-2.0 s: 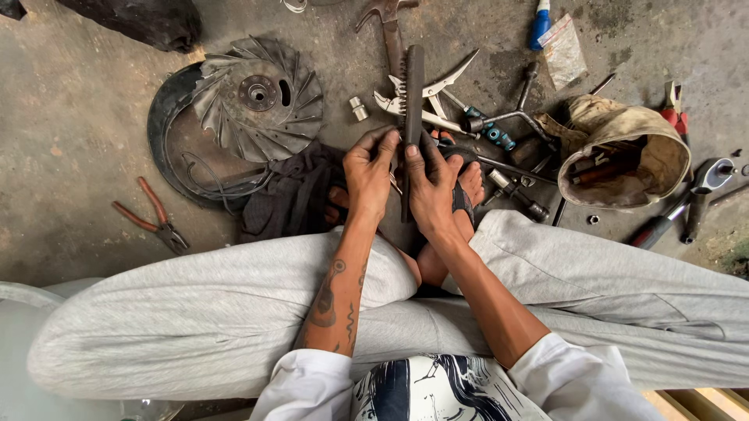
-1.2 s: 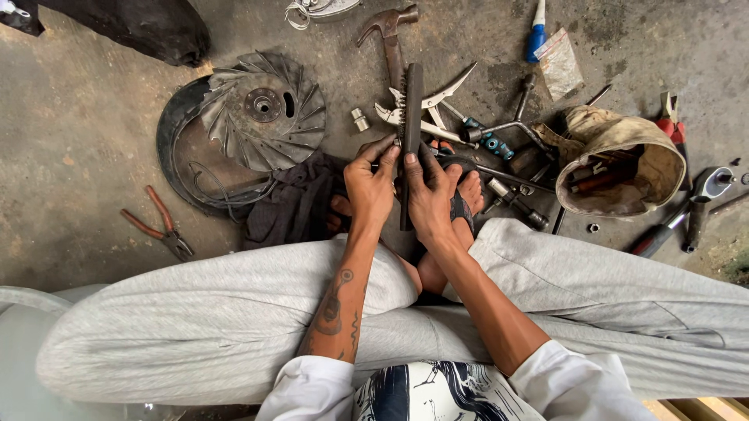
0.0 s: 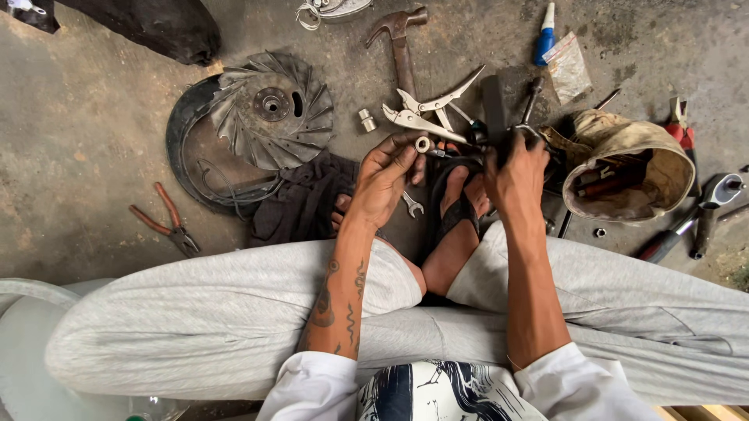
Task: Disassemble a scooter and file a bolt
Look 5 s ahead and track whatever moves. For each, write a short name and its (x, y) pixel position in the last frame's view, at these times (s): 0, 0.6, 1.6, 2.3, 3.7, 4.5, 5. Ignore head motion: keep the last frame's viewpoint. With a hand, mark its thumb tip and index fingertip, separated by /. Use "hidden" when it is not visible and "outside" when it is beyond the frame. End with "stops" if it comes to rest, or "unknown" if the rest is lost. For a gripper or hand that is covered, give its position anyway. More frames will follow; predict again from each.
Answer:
flat metal file: (496, 138) (509, 115) stops
small silver threaded nut: (423, 145) (430, 155) (423, 156) (407, 156) (412, 151) (416, 153) (411, 155)
left hand: (414, 148)/(424, 134) (427, 162)/(431, 141) (418, 156)/(417, 159) (406, 152)/(400, 149) (408, 149)/(409, 160) (414, 151)/(412, 160) (405, 149)/(408, 156)
right hand: (491, 152)/(514, 134) (435, 159)/(438, 135) (430, 165)/(435, 166) (408, 181)/(414, 169) (409, 169)/(417, 163) (414, 170)/(428, 164) (419, 168)/(424, 160)

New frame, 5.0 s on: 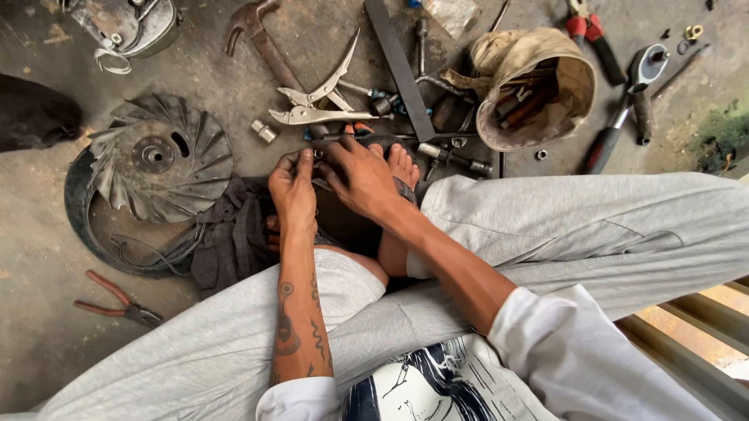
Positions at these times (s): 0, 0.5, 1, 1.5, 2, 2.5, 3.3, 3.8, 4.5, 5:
small silver threaded nut: (317, 153) (277, 162) (243, 161) (288, 161) hidden hidden hidden hidden hidden hidden
small steel hex nut: (541, 154) (541, 154) (541, 154) (541, 154) (541, 154) hidden hidden hidden outside outside
beige canvas tool bag: (534, 88) (534, 88) (534, 88) (534, 88) (534, 88) (518, 90) (533, 95) stops
left hand: (308, 149)/(315, 155) (268, 159)/(285, 154) (233, 160)/(241, 151) (279, 154)/(298, 160) (412, 128)/(424, 134) (490, 136)/(497, 142) (451, 142)/(456, 146) (299, 133)/(317, 139) (225, 137)/(246, 136) (238, 137)/(261, 138)
right hand: (322, 167)/(324, 157) (336, 168)/(340, 157) (314, 207)/(316, 199) (323, 184)/(325, 157) (491, 141)/(499, 147) (538, 151)/(564, 134) (613, 103)/(621, 93) (663, 58)/(691, 58) outside outside

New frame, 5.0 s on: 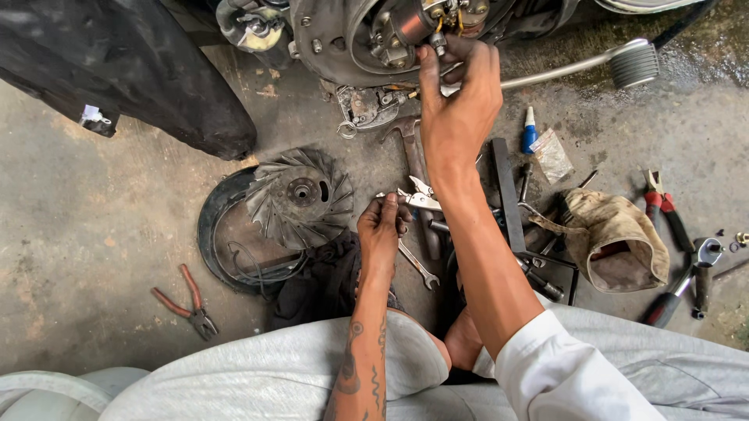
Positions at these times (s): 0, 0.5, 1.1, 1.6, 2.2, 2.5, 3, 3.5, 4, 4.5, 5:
small brass nut: (742, 237) (742, 237) (742, 237) (742, 237) (742, 237) (742, 237) (742, 237) (742, 237) (742, 237) (745, 235) (725, 238)
left hand: (391, 195)/(404, 202) (397, 197)/(409, 203) (400, 196)/(413, 204) (402, 197)/(413, 205) (404, 198)/(416, 206) (406, 198)/(417, 206) (406, 197)/(416, 206) (537, 213)/(541, 219) (695, 228)/(684, 237) (649, 216)/(646, 227) (637, 217)/(635, 223)
right hand: (427, 50)/(443, 47) (428, 54)/(448, 51) (429, 53)/(445, 71) (425, 55)/(447, 64) (429, 45)/(443, 55) (421, 59)/(446, 46) (438, 69)/(454, 85) (563, 242)/(569, 244) (713, 251)/(697, 259) (739, 242)/outside (725, 251)/(732, 249)

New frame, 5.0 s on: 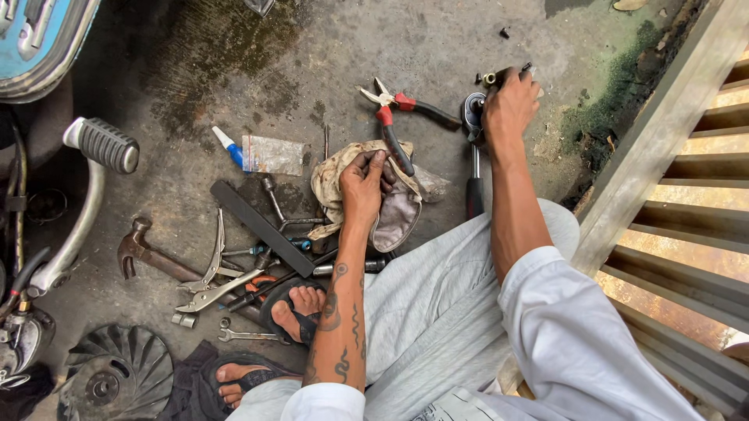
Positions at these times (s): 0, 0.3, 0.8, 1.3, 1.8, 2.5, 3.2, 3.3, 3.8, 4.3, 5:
small silver threaded nut: hidden hidden (350, 200) (200, 306) (211, 319) (223, 333) hidden hidden hidden (215, 314) hidden
left hand: (381, 153)/(388, 156) (374, 162)/(385, 155) (346, 196)/(357, 193) (192, 310)/(208, 305) (204, 313)/(214, 306) (212, 333)/(221, 330) (211, 350)/(209, 336) (216, 349)/(207, 337) (209, 325)/(214, 318) (208, 318)/(219, 319) (217, 323)/(219, 320)
right hand: (498, 89)/(503, 81) (498, 90)/(509, 84) (426, 120)/(432, 116) (188, 336)/(190, 325) (224, 317)/(228, 305) (227, 358)/(212, 343) (242, 335)/(238, 325) (245, 330)/(240, 322) (244, 323)/(231, 311) (212, 334)/(208, 326) (243, 330)/(238, 323)

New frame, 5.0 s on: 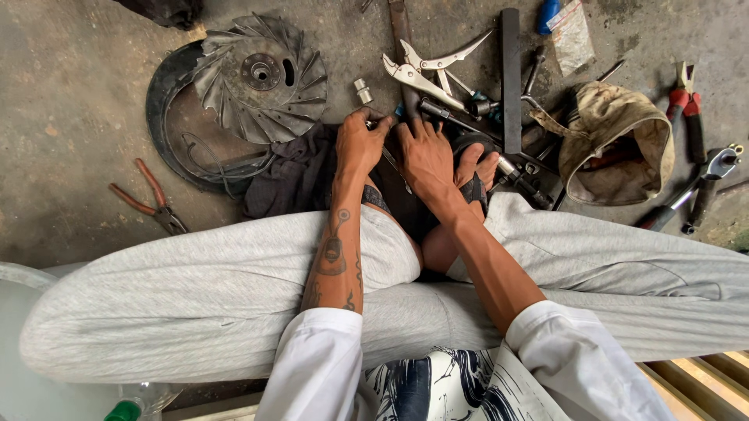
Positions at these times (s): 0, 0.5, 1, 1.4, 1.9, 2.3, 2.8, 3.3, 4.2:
left hand: (388, 119)/(385, 119) (385, 117)/(383, 121) (385, 120)/(378, 126) (386, 122)/(380, 127) (388, 124)/(382, 128) (378, 119)/(380, 116) (392, 94)/(394, 73) (388, 82)/(395, 74) (402, 92)/(396, 77)

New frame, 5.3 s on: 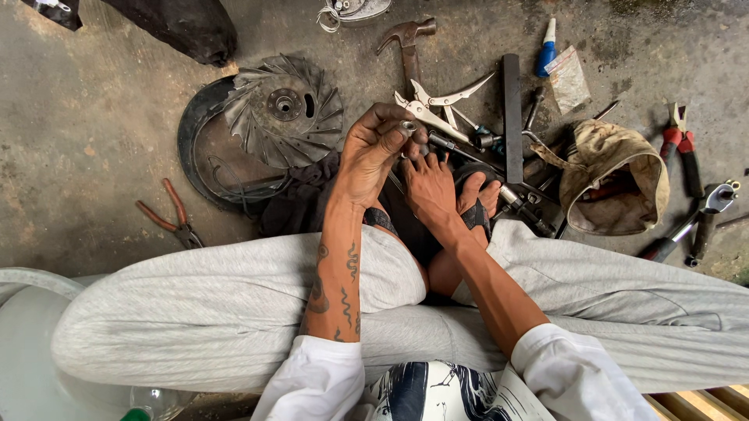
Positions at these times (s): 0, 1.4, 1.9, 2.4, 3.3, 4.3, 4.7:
small silver threaded nut: (407, 126) (410, 115) (409, 116) (409, 106) outside outside outside
left hand: (406, 130)/(412, 117) (401, 124)/(404, 119) (400, 124)/(403, 119) (409, 116)/(402, 107) (391, 58)/(389, 39) (399, 57)/(396, 41) outside
right hand: (409, 176)/(406, 167) (406, 175)/(407, 171) (405, 174)/(406, 170) (423, 137)/(427, 135) outside outside/(419, 0) outside

